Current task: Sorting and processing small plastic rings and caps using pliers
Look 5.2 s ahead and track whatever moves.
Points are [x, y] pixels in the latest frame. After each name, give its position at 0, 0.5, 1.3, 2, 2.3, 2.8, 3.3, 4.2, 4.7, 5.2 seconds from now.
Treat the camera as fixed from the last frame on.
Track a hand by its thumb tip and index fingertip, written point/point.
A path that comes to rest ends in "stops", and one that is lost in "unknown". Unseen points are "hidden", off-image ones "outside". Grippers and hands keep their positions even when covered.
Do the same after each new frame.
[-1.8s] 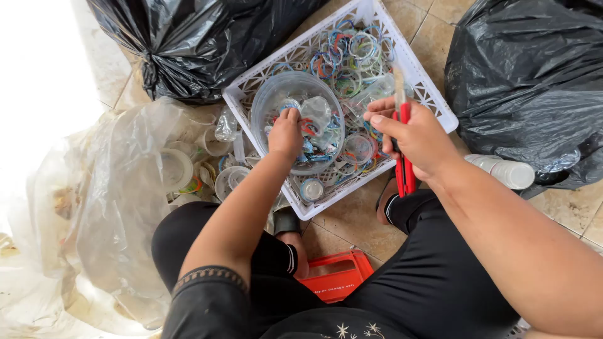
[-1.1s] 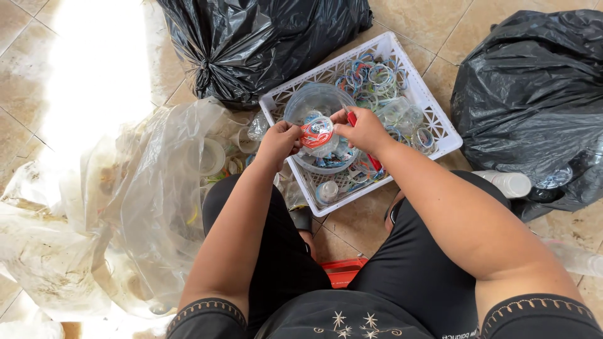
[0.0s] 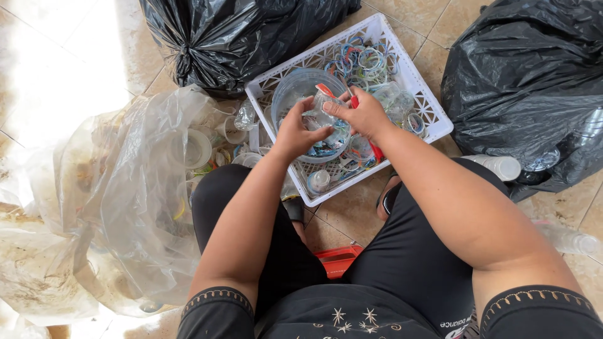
red utility knife: [366, 126] [371, 119] [369, 120] [372, 120] [371, 121] [368, 133] [344, 119] [333, 133] [331, 135] [338, 132]
clear plastic cup with red seal: [320, 109] [327, 111] [327, 108] [326, 109] [325, 109] [324, 125] [328, 123] [305, 107] [309, 110] [308, 112]
left hand: [332, 132]/[312, 98] [317, 125]/[313, 106] [321, 126]/[314, 105] [319, 118]/[306, 105] [317, 115]/[305, 104] [326, 132]/[317, 116] [342, 146]/[327, 102] [316, 121]/[300, 88] [311, 123]/[306, 91] [313, 126]/[304, 92]
right hand: [327, 104]/[340, 101] [333, 122]/[339, 88] [334, 113]/[344, 91] [335, 110]/[342, 92] [336, 109]/[343, 95] [330, 127]/[336, 106] [316, 131]/[331, 111] [332, 134]/[337, 132] stops

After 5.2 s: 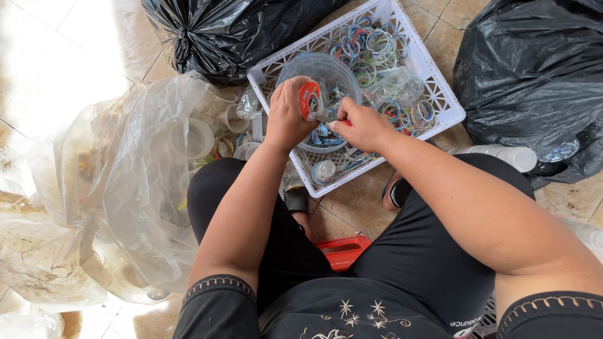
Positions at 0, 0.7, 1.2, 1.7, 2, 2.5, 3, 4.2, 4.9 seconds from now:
right hand: [334, 128]/[344, 123] [335, 121]/[345, 116] [335, 123]/[345, 116] [337, 122]/[345, 115] [338, 124]/[345, 118] [337, 126]/[345, 119] [336, 121]/[344, 111] [338, 119]/[327, 97] [338, 119]/[333, 101]

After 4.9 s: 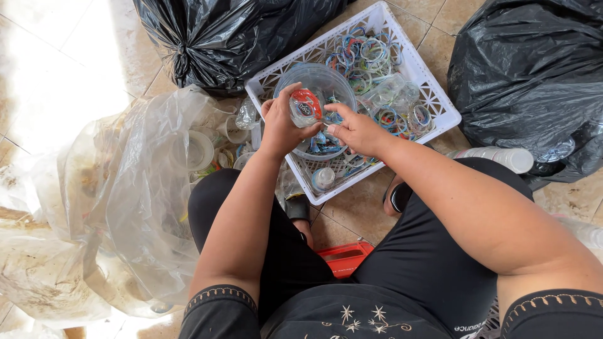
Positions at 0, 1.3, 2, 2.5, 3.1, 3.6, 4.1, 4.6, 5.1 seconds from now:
clear plastic cup with red seal: [304, 108] [305, 110] [306, 112] [304, 113] [307, 106] [303, 112] [308, 114] [301, 114] [300, 120]
left hand: [321, 128]/[299, 86] [322, 128]/[299, 94] [323, 132]/[305, 96] [319, 133]/[306, 101] [316, 122]/[298, 82] [317, 130]/[301, 95] [323, 130]/[303, 95] [315, 129]/[301, 96] [316, 132]/[304, 102]
right hand: [333, 128]/[327, 110] [332, 125]/[325, 107] [335, 126]/[321, 107] [335, 126]/[323, 107] [334, 123]/[321, 110] [341, 118]/[327, 108] [333, 127]/[322, 106] [336, 120]/[322, 107] [337, 118]/[322, 109]

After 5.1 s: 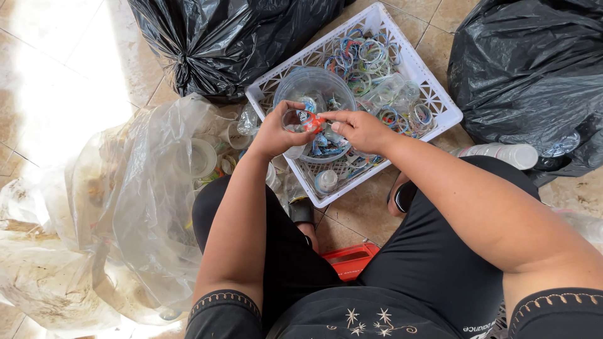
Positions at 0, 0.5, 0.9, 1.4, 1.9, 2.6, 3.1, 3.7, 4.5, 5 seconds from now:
red utility knife: [344, 128] [341, 130] [354, 137] [357, 138] [366, 133] [350, 123] [376, 139] [342, 133] [354, 154] [353, 150]
clear plastic cup with red seal: [299, 126] [300, 128] [305, 111] [313, 112] [304, 114] [312, 116] [298, 118] [314, 142] [318, 134] [322, 138]
left hand: [315, 138]/[303, 109] [317, 142]/[304, 110] [316, 128]/[290, 95] [314, 130]/[308, 117] [304, 125]/[295, 121] [318, 127]/[308, 128] [300, 129]/[288, 129] [307, 127]/[303, 124] [324, 136]/[307, 119] [316, 129]/[308, 125]
right hand: [336, 124]/[320, 115] [333, 133]/[317, 122] [341, 119]/[329, 110] [341, 118]/[332, 111] [346, 107]/[338, 98] [339, 118]/[330, 105] [354, 118]/[347, 110] [328, 137]/[319, 109] [333, 131]/[322, 123] [334, 127]/[323, 120]

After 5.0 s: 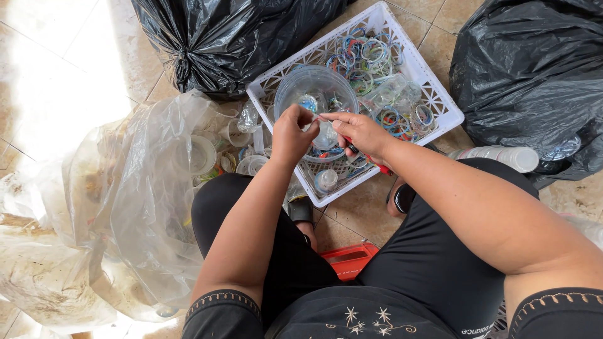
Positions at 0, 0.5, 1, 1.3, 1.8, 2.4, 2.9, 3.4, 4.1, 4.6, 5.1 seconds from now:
red utility knife: [353, 145] [365, 140] [364, 141] [361, 143] [346, 135] [357, 145] stops
clear plastic cup with red seal: [323, 133] [308, 117] [306, 110] [311, 111] [304, 129] [303, 141] [315, 145] stops
left hand: [317, 124]/[309, 120] [293, 118]/[290, 117] [291, 111]/[285, 114] [298, 112]/[292, 115] [296, 114]/[285, 111] [294, 117]/[302, 115] [308, 115]/[309, 123] [308, 115]/[313, 121] [312, 118]/[313, 127] [313, 118]/[314, 126] [309, 115]/[312, 122]
right hand: [335, 122]/[324, 115] [348, 109]/[337, 99] [344, 116]/[336, 107] [339, 118]/[331, 107] [329, 138]/[318, 111] [335, 128]/[319, 116] [333, 130]/[320, 113] [335, 128]/[321, 118] [335, 130]/[322, 120] [336, 129]/[323, 119] [333, 126]/[321, 110]

